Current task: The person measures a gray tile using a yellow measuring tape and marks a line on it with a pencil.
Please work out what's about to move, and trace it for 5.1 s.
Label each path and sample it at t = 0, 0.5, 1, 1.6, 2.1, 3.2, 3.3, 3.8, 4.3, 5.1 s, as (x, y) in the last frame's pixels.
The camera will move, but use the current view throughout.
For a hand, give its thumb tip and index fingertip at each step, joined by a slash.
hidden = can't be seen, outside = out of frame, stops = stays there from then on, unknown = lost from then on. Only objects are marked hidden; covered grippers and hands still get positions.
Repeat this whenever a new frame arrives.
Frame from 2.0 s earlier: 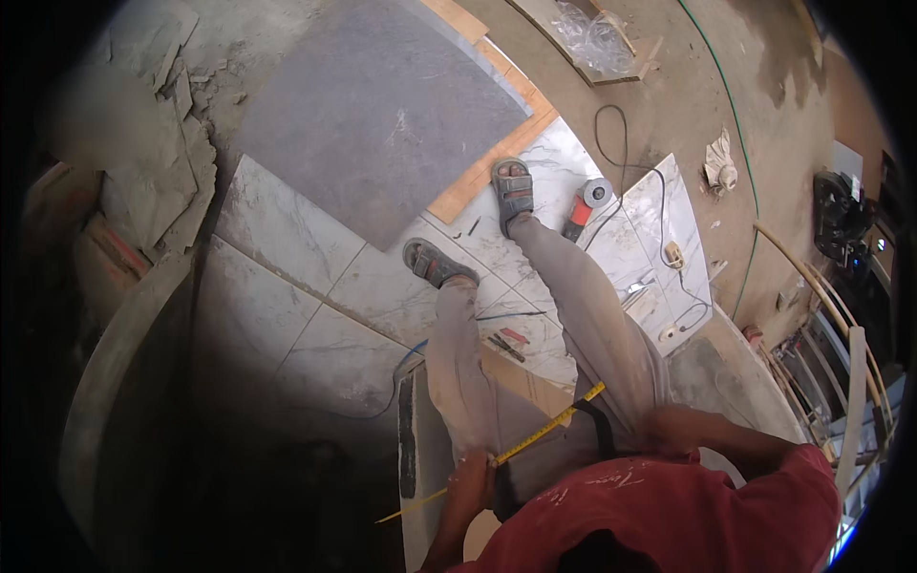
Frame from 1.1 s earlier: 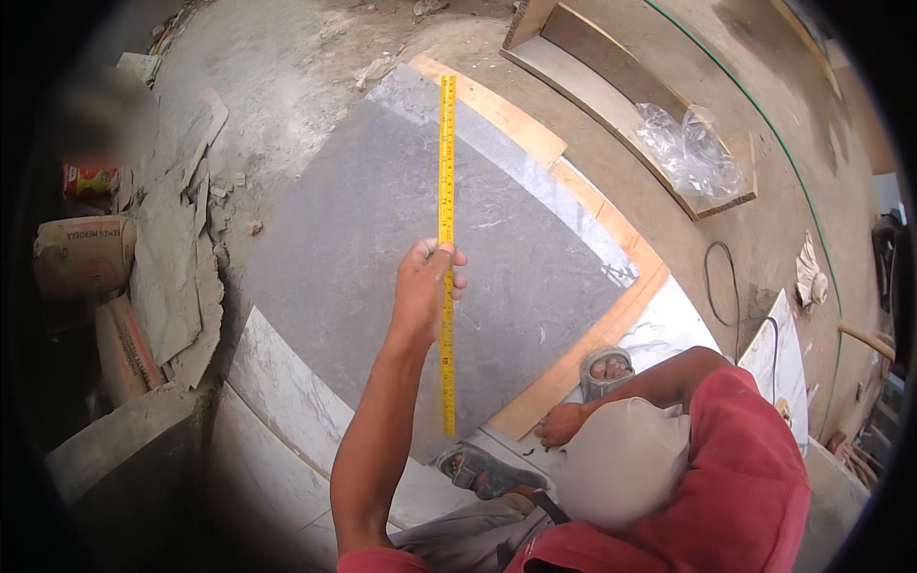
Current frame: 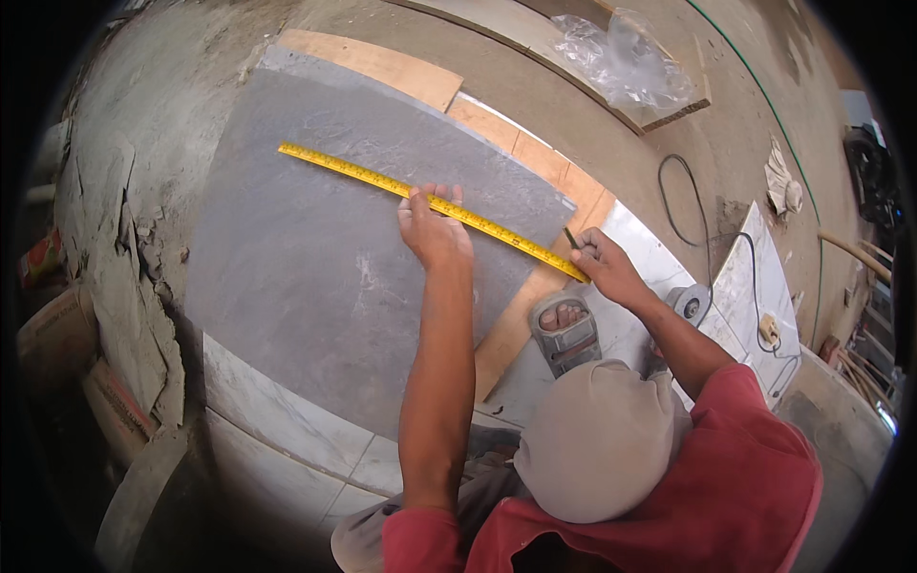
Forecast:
yellow measuring tape strip: (431, 202) (423, 219) (414, 201) (435, 185) (429, 167) (441, 136) (441, 137) (442, 137) (436, 131) (441, 125)
short dark pencil: (572, 239) (593, 224) (583, 229) (600, 211) (579, 208) (594, 195) stops
left hand: (412, 190)/(418, 188) (370, 205)/(372, 199) (389, 193)/(395, 191) (390, 191)/(396, 192) (373, 156)/(366, 136) (385, 119)/(378, 97) (385, 120)/(378, 97) (388, 119)/(382, 97) (395, 118)/(363, 93) (440, 123)/(384, 91)
right hand: (574, 253)/(577, 249) (584, 240)/(582, 238) (582, 242)/(585, 235) (595, 226)/(601, 218) (573, 222)/(578, 218) (574, 220)/(572, 216) (574, 220)/(572, 215) (574, 217)/(572, 216) (577, 216)/(575, 214) (580, 216)/(581, 216)

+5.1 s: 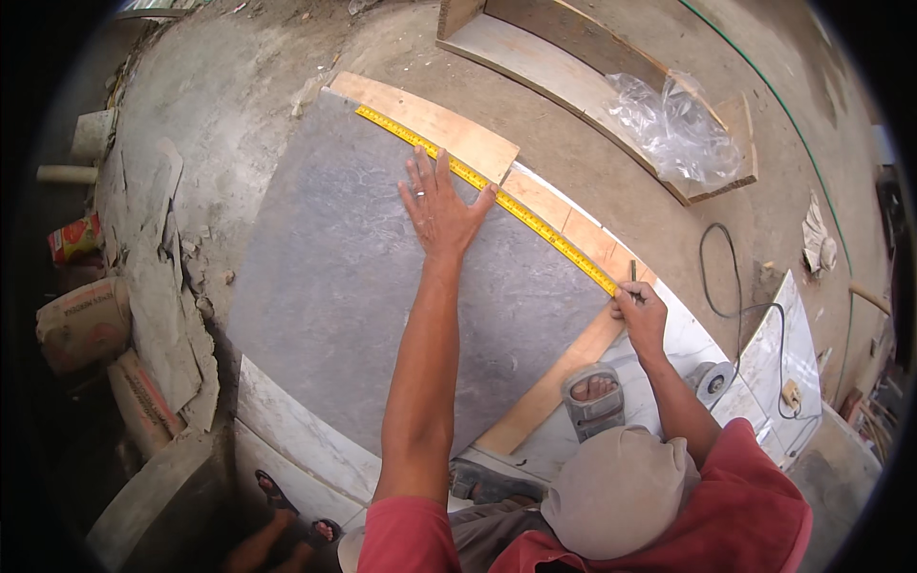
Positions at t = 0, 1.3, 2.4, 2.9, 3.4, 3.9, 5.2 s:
short dark pencil: (633, 274) (632, 274) (631, 274) (629, 274) (655, 260) (530, 165) (503, 166)
left hand: (493, 189)/(438, 151) (459, 177)/(438, 151) (460, 170)/(443, 152) stops
right hand: (621, 290)/(621, 288) (618, 291)/(618, 289) (619, 291)/(617, 290) (616, 290)/(616, 289) (643, 281)/(639, 272) (513, 178)/(518, 170) (489, 168)/(493, 164)

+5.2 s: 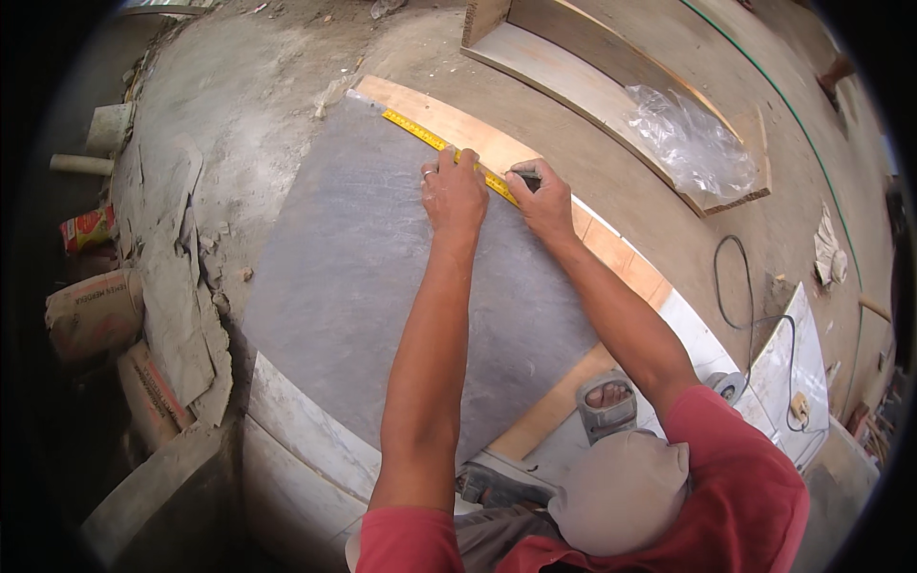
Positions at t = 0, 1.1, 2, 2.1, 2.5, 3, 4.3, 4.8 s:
short dark pencil: (524, 175) (520, 173) (516, 177) (515, 178) (515, 177) (514, 179) (512, 180) (596, 257)
left hand: (480, 171)/(469, 156) (478, 172)/(463, 159) (477, 172)/(463, 153) (474, 171)/(462, 153) (471, 172)/(461, 154) (464, 174)/(458, 161) (463, 179)/(456, 163) (467, 183)/(454, 163)
right hand: (511, 176)/(515, 173) (508, 176)/(513, 171) (506, 181)/(509, 172) (505, 181)/(508, 172) (505, 182)/(508, 173) (503, 180)/(507, 174) (502, 183)/(505, 174) (581, 254)/(580, 238)

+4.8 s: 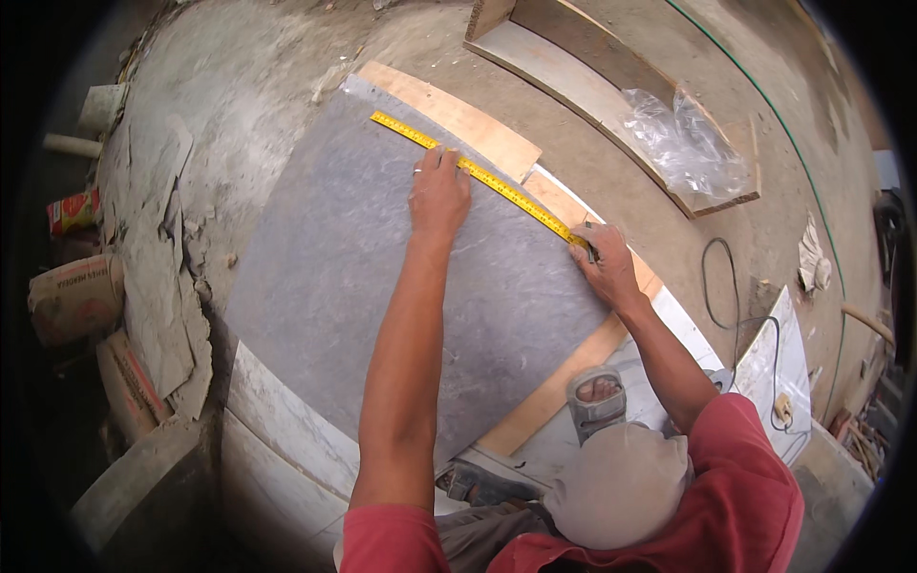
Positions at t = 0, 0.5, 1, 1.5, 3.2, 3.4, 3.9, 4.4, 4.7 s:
yellow measuring tape strip: (512, 195) (498, 188) (464, 176) (400, 241) (418, 278) (418, 278) (398, 264) (365, 185) (390, 115)
short dark pencil: (590, 251) (568, 253) (556, 252) hidden (519, 159) stops
left hand: (464, 172)/(453, 152) (468, 169)/(445, 144) (464, 170)/(432, 143) (418, 225)/(407, 214) (463, 235)/(464, 211) (463, 233)/(463, 210) (443, 219)/(444, 199) (436, 197)/(438, 183) (464, 163)/(438, 148)
right hand: (575, 247)/(576, 232) (557, 246)/(555, 231) (546, 258)/(543, 239) (514, 215)/(491, 194) (504, 176)/(506, 169) (504, 175)/(505, 168) (508, 173)/(505, 162) (508, 178)/(505, 167) (515, 175)/(508, 161)

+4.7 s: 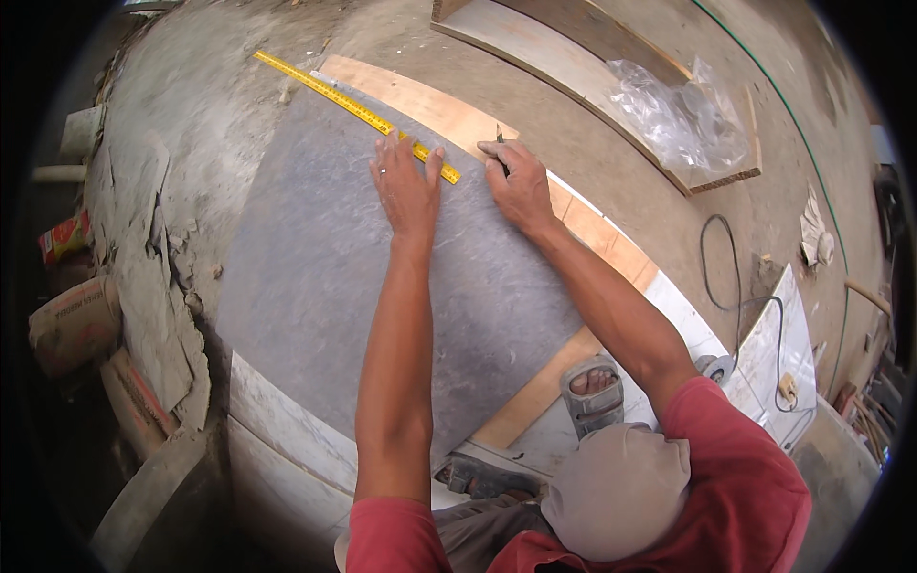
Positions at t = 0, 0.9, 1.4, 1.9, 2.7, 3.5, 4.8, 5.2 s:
yellow measuring tape strip: (357, 109) (361, 97) (362, 98) (361, 97) (361, 96) (356, 96) (345, 229) (329, 238)
short dark pencil: (502, 143) (500, 159) (498, 144) (474, 140) (472, 139) (464, 148) (527, 206) hidden
left hand: (439, 152)/(411, 138) (452, 152)/(416, 124) (461, 157)/(417, 125) (462, 157)/(419, 124) (461, 156)/(420, 124) (437, 159)/(410, 133) (418, 328)/(408, 291) (438, 500)/(439, 480)
right hand: (494, 161)/(485, 146) (491, 167)/(497, 136) (486, 148)/(485, 138) (464, 145)/(463, 137) (462, 144)/(461, 135) (454, 152)/(454, 143) (517, 215)/(515, 202) (458, 341)/(448, 340)

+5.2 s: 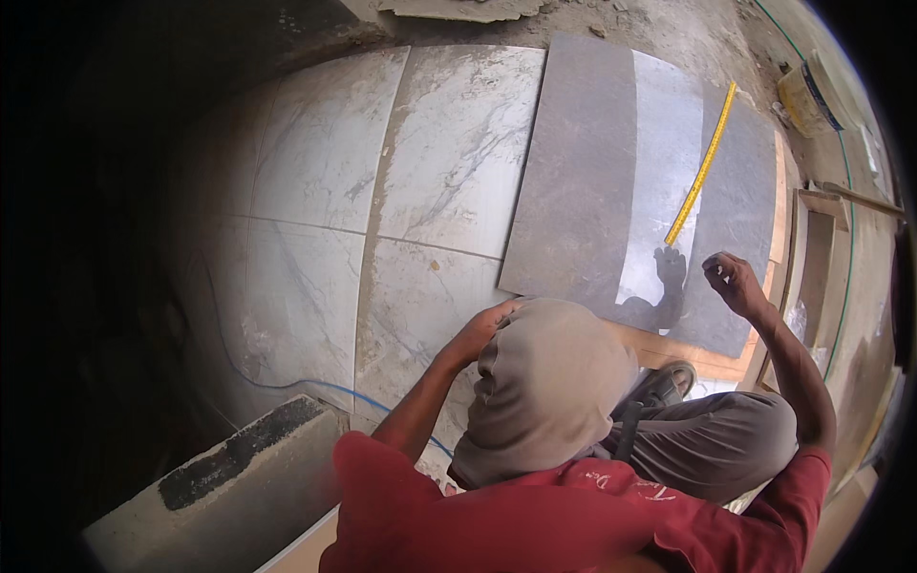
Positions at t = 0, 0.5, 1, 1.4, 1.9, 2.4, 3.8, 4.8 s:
gray plastic pipe elbow: hidden hidden hidden (560, 537) (540, 537) (667, 505) (773, 228) (774, 229)
left hand: (529, 320)/(538, 310) (487, 479)/(483, 478) (479, 211)/(478, 209) (636, 175)/(648, 126) (620, 159)/(638, 109) (633, 206)/(651, 144) (766, 235)/(766, 219) (763, 235)/(764, 215)
right hand: (716, 273)/(715, 266) (580, 281)/(577, 277) (722, 363)/(725, 348) (490, 473)/(492, 468) (510, 516)/(520, 529) (641, 494)/(646, 496) (743, 295)/(743, 288) (741, 294)/(744, 286)

